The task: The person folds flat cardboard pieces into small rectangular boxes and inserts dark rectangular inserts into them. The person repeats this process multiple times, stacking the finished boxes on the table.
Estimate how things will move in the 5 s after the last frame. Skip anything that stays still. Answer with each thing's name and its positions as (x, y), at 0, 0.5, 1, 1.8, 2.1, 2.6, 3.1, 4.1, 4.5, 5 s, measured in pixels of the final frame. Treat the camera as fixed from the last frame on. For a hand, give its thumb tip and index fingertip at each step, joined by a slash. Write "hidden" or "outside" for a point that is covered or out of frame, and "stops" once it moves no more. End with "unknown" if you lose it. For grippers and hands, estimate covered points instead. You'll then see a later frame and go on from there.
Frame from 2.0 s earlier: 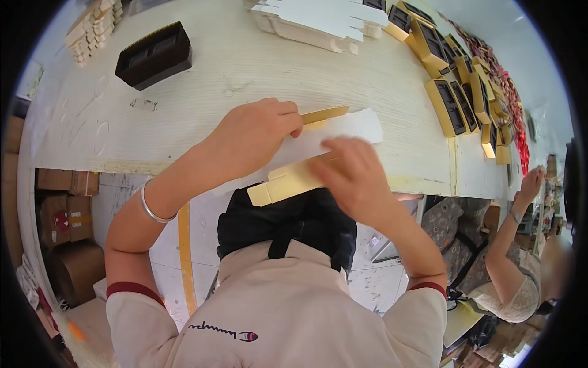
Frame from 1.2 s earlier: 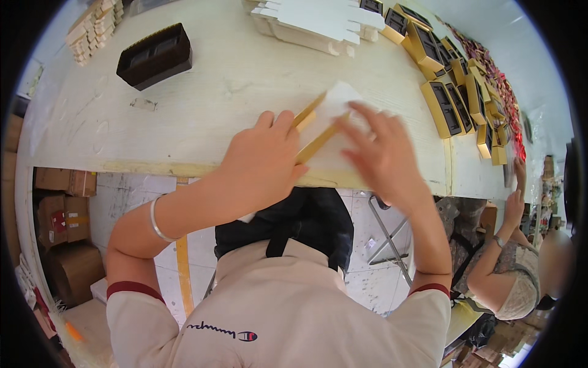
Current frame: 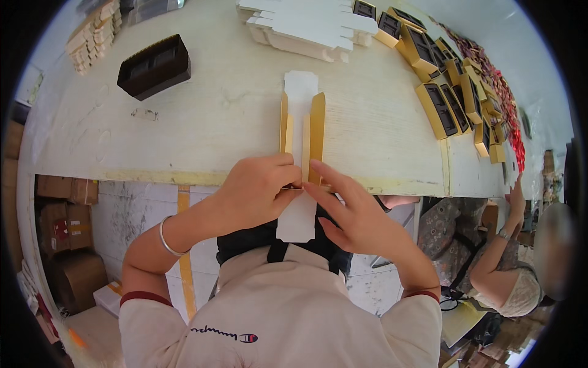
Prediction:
gold cardboard box: (300, 147) (303, 141) (304, 138) (296, 140) (288, 151) (289, 134) (289, 134) (295, 130) (300, 121) (306, 135)
dark plastic insert: hidden hidden hidden hidden hidden hidden hidden hidden (150, 65) (188, 60)
left hand: (295, 190)/(292, 186) (299, 189)/(302, 158) (296, 182)/(296, 169) (292, 165)/(294, 146) (273, 187)/(282, 177) (289, 185)/(286, 172) (296, 182)/(289, 173) (277, 177)/(280, 145) (147, 76)/(146, 72) (150, 87)/(158, 55)
right hand: (324, 212)/(308, 186) (313, 187)/(315, 171) (313, 186)/(311, 166) (318, 190)/(323, 183) (343, 182)/(316, 160) (303, 178)/(311, 172) (319, 196)/(304, 183) (334, 167)/(322, 164) (334, 168)/(330, 156) (348, 165)/(347, 135)

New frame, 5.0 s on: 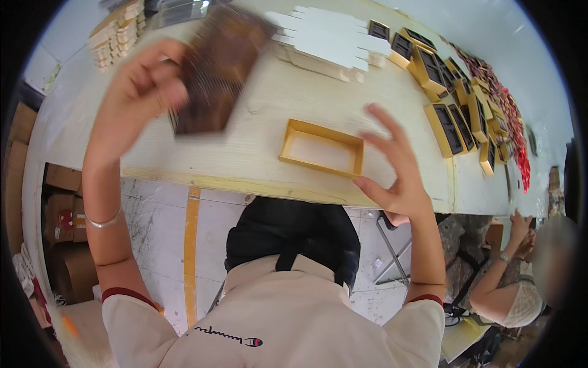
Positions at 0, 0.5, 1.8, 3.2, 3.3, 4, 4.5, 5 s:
gold cardboard box: (322, 149) (314, 151) (308, 147) (469, 126) stops
dark plastic insert: (221, 72) (363, 148) (308, 141) (473, 123) stops
gold cardboard box: hidden hidden hidden (324, 32) (323, 31) (309, 158) (310, 153) (313, 172)
left hand: (186, 92)/(191, 63) (301, 145)/(304, 90) (312, 168)/(329, 127) (181, 84)/(180, 68) (185, 86)/(184, 70) (293, 207)/(301, 191) (297, 199)/(296, 186) (295, 173)/(299, 158)
right hand: (359, 179)/(359, 151) (380, 177)/(373, 137) (339, 169)/(333, 159) (337, 67)/(341, 51) (340, 66)/(342, 52) (344, 215)/(344, 202) (333, 202)/(333, 190) (310, 206)/(306, 167)

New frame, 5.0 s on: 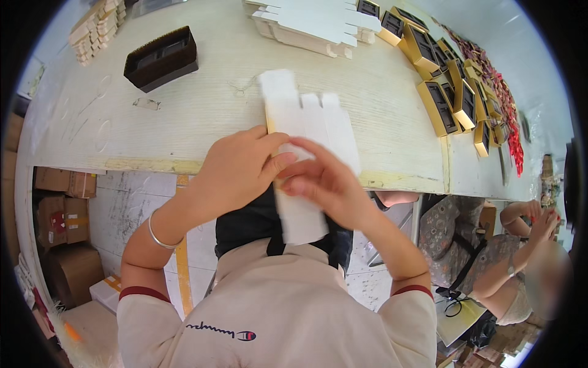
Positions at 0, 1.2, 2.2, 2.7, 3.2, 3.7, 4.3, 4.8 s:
gold cardboard box: (299, 152) (301, 156) (313, 148) (310, 142) (309, 138) (310, 133) (315, 129) (291, 142)
left hand: (280, 154)/(283, 137) (290, 179)/(282, 159) (280, 189)/(295, 172) (306, 184)/(306, 179) (311, 191)/(303, 177) (309, 173)/(309, 157) (279, 174)/(276, 150) (272, 175)/(279, 165)
right hand: (297, 188)/(291, 146) (310, 180)/(316, 172) (317, 204)/(324, 184) (325, 206)/(320, 179) (327, 197)/(321, 177) (320, 179)/(320, 160) (343, 153)/(346, 144) (338, 182)/(318, 160)

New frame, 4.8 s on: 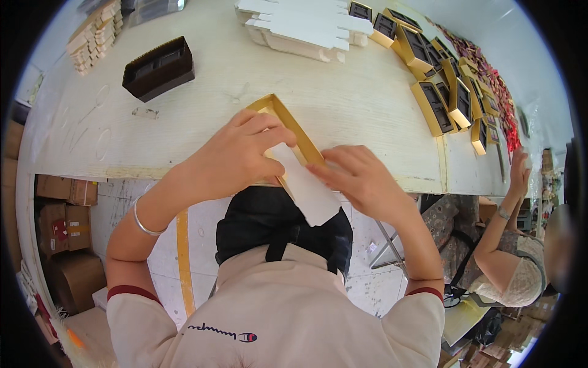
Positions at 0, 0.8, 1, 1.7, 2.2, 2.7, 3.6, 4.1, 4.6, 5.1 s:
gold cardboard box: (288, 147) (287, 144) (281, 142) (276, 139) (278, 136) (279, 134) (277, 140) (280, 139) (280, 138) (274, 142)
dark plastic insert: hidden hidden hidden hidden hidden hidden hidden (150, 66) (150, 61) (323, 142)
left hand: (270, 180)/(276, 169) (272, 191)/(276, 178) (275, 189)/(281, 177) (274, 181)/(286, 158) (269, 171)/(273, 152) (273, 181)/(265, 177) (251, 168)/(268, 124) (257, 168)/(263, 119) (259, 167)/(261, 115) (251, 165)/(261, 107)
right hand: (335, 184)/(314, 164) (307, 191)/(308, 178) (301, 186)/(302, 177) (290, 180)/(294, 157) (289, 174)/(288, 156) (290, 185)/(286, 176) (321, 155)/(299, 111) (264, 78)/(243, 40) (179, 55)/(187, 50) (343, 111)/(350, 131)

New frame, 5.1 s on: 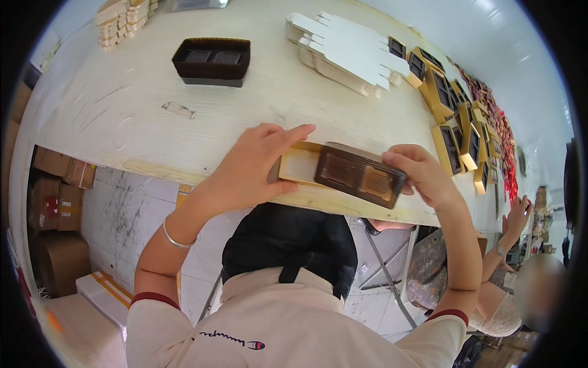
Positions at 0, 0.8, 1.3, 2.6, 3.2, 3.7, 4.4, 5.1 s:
gold cardboard box: (312, 166) (315, 164) (316, 165) (472, 131) stops
dark plastic insert: (360, 175) (324, 162) (322, 160) (476, 127) stops
gold cardboard box: hidden hidden hidden (359, 40) (339, 165) (337, 170) (337, 182) (334, 191)
left hand: (286, 185)/(310, 132) (318, 207)/(338, 139) (309, 193)/(328, 137) (345, 48)/(348, 46) (329, 195)/(342, 186) (317, 217)/(322, 204) (302, 182)/(312, 171) (318, 158)/(329, 165)
right hand: (381, 149)/(382, 167) (340, 199)/(332, 175) (318, 212)/(334, 163) (416, 154)/(424, 131) (359, 203)/(360, 193) (347, 220)/(351, 206) (348, 236)/(356, 199) (349, 235)/(348, 222)

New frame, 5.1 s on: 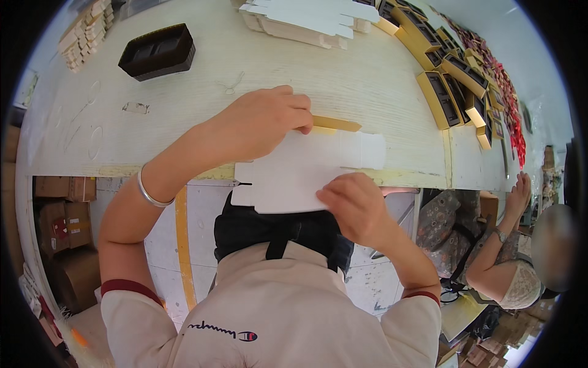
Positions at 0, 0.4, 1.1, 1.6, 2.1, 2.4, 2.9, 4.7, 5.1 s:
gold cardboard box: (303, 158) (303, 150) (296, 143) (301, 155) (296, 135) (296, 127) (290, 121) (291, 125) (292, 117)
left hand: (281, 125)/(295, 130) (289, 165)/(289, 139) (284, 153)/(282, 142) (263, 208)/(286, 177) (293, 176)/(289, 173) (293, 179)/(297, 159) (288, 162)/(293, 140) (272, 184)/(278, 156) (299, 164)/(291, 152)
right hand: (330, 207)/(323, 192) (320, 189)/(316, 173) (308, 166)/(298, 152) (316, 205)/(322, 181) (322, 191)/(309, 168) (320, 186)/(311, 168) (307, 161)/(311, 132) (312, 169)/(313, 149) (313, 167)/(309, 156)

